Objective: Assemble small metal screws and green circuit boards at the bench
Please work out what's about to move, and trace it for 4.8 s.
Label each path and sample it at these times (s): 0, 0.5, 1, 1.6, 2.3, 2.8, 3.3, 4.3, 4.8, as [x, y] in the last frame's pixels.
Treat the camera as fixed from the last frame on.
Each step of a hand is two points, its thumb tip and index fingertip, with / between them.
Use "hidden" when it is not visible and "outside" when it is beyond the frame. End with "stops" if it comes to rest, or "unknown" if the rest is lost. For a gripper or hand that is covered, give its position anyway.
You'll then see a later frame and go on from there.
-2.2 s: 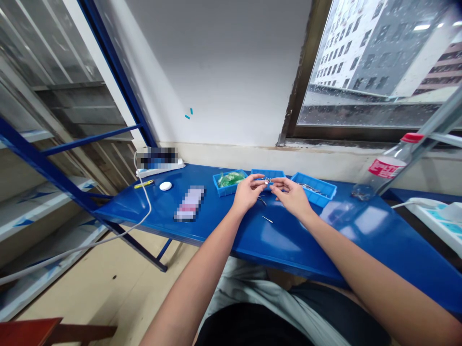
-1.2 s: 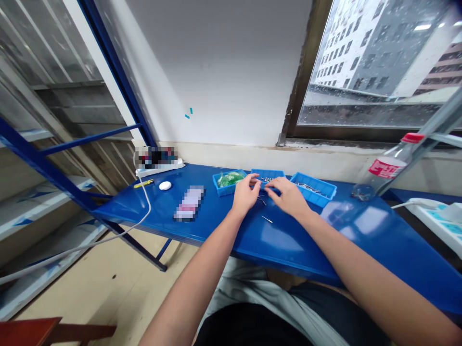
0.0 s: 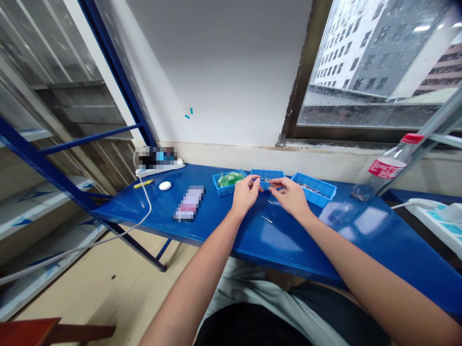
left hand: [260, 181]/[263, 178] [266, 187]/[266, 185] [268, 188]/[263, 182] [269, 187]/[266, 179] [270, 187]/[265, 177] [264, 182]/[263, 179] [259, 177]/[260, 178] stops
right hand: [270, 189]/[269, 182] [266, 192]/[266, 191] [269, 186]/[268, 186] [267, 190]/[265, 190] [267, 191]/[265, 192] [292, 175]/[289, 178] [260, 203]/[254, 201] [268, 200]/[262, 201] [266, 196]/[259, 195]

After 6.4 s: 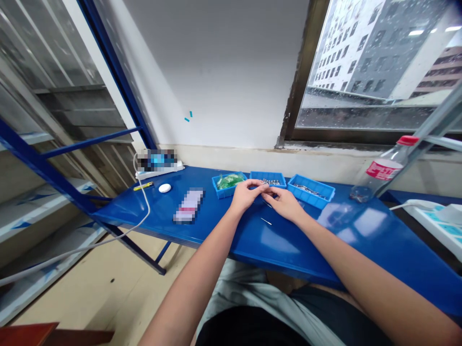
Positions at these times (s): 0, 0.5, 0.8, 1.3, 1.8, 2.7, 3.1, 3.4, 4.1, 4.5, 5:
small metal screw: [268, 204] [268, 204] [268, 204] [268, 204] [267, 203] [264, 192] [267, 188] [268, 190] [265, 188] hidden hidden
left hand: [268, 186]/[264, 186] [269, 187]/[268, 185] [270, 188]/[271, 183] [261, 181]/[264, 181] [260, 181]/[263, 182] [266, 187]/[266, 186] [269, 190]/[262, 180] [270, 192]/[263, 181] [265, 184]/[264, 183] [266, 191]/[261, 176] [267, 196]/[270, 181]
right hand: [263, 195]/[261, 195] [266, 191]/[261, 191] [268, 188]/[267, 188] [284, 182]/[278, 185] [268, 205]/[265, 204] [265, 196]/[264, 192] [269, 188]/[267, 186] [268, 189]/[267, 190] [269, 190]/[267, 189] [269, 189]/[267, 189] [269, 191]/[269, 192]

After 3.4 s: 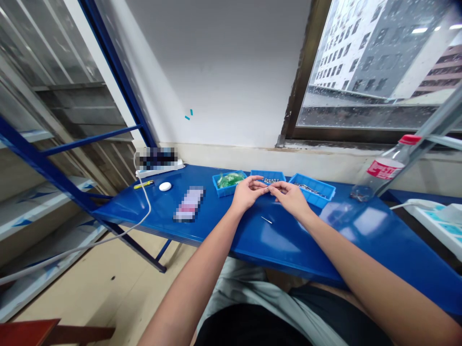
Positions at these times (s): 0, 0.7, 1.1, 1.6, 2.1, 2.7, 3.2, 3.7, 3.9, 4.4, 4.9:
left hand: [270, 191]/[264, 180] [265, 183]/[265, 182] [267, 190]/[262, 174] [268, 195]/[271, 179] [269, 187]/[263, 174] [269, 185]/[265, 185] [269, 186]/[269, 186] [270, 187]/[272, 186] [269, 187]/[271, 185] [264, 189]/[268, 188] [268, 196]/[271, 195]
right hand: [269, 188]/[268, 189] [270, 189]/[267, 188] [270, 188]/[267, 188] [270, 190]/[270, 191] [266, 191]/[265, 194] [265, 191]/[262, 194] [266, 190]/[262, 191] [267, 190]/[266, 192] [267, 189]/[265, 192] [269, 186]/[266, 190] [289, 180]/[284, 181]

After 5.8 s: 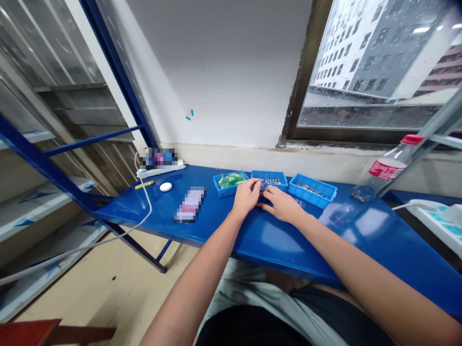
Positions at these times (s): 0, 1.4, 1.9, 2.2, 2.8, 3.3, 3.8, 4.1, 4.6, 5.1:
left hand: [260, 183]/[264, 182] [264, 188]/[267, 184] [268, 189]/[266, 185] [269, 189]/[267, 181] [268, 187]/[268, 185] [267, 191]/[266, 177] [269, 188]/[265, 175] [269, 187]/[263, 175] [269, 187]/[268, 177] [263, 188]/[266, 182]
right hand: [260, 205]/[258, 199] [272, 191]/[268, 183] [271, 187]/[275, 182] [270, 192]/[270, 182] [267, 193]/[267, 191] [269, 189]/[270, 190] stops

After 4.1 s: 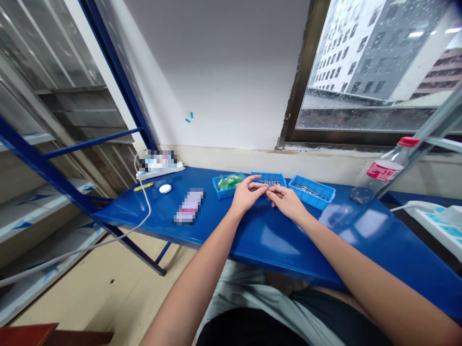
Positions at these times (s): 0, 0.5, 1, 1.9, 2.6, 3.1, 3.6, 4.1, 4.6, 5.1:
left hand: [268, 189]/[262, 177] [268, 189]/[267, 179] [262, 190]/[264, 184] [266, 189]/[268, 189] [257, 180]/[262, 184] [258, 181]/[262, 184] [264, 184]/[267, 187] [266, 188]/[260, 186] [269, 191]/[264, 187] [268, 188]/[265, 183]
right hand: [266, 192]/[265, 194] [266, 192]/[267, 194] [267, 190]/[268, 193] [289, 180]/[285, 182] [260, 208]/[252, 209] [268, 200]/[259, 195] [267, 193]/[264, 193] [267, 191]/[266, 189] [269, 187]/[268, 188] [265, 192]/[264, 195]

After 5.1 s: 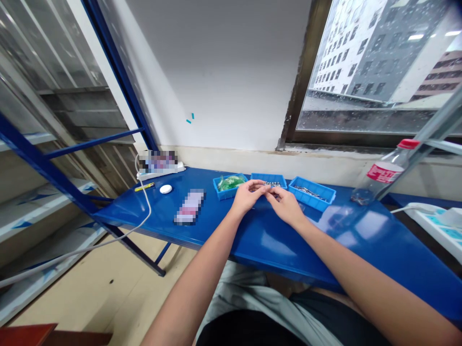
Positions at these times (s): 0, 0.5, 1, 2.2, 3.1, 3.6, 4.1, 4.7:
small metal screw: hidden hidden hidden [251, 208] [257, 205] [261, 199] [262, 199] [261, 191]
left hand: [269, 189]/[266, 184] [269, 190]/[267, 188] [267, 187]/[265, 188] [250, 180]/[256, 178] [252, 181]/[258, 179] [253, 182]/[259, 180] [253, 183]/[260, 181] [254, 186]/[261, 186]
right hand: [266, 193]/[265, 196] [266, 192]/[264, 195] [265, 193]/[263, 194] [288, 181]/[284, 182] [261, 208]/[254, 210] [266, 205]/[259, 203] [268, 203]/[261, 203] [272, 200]/[262, 194]

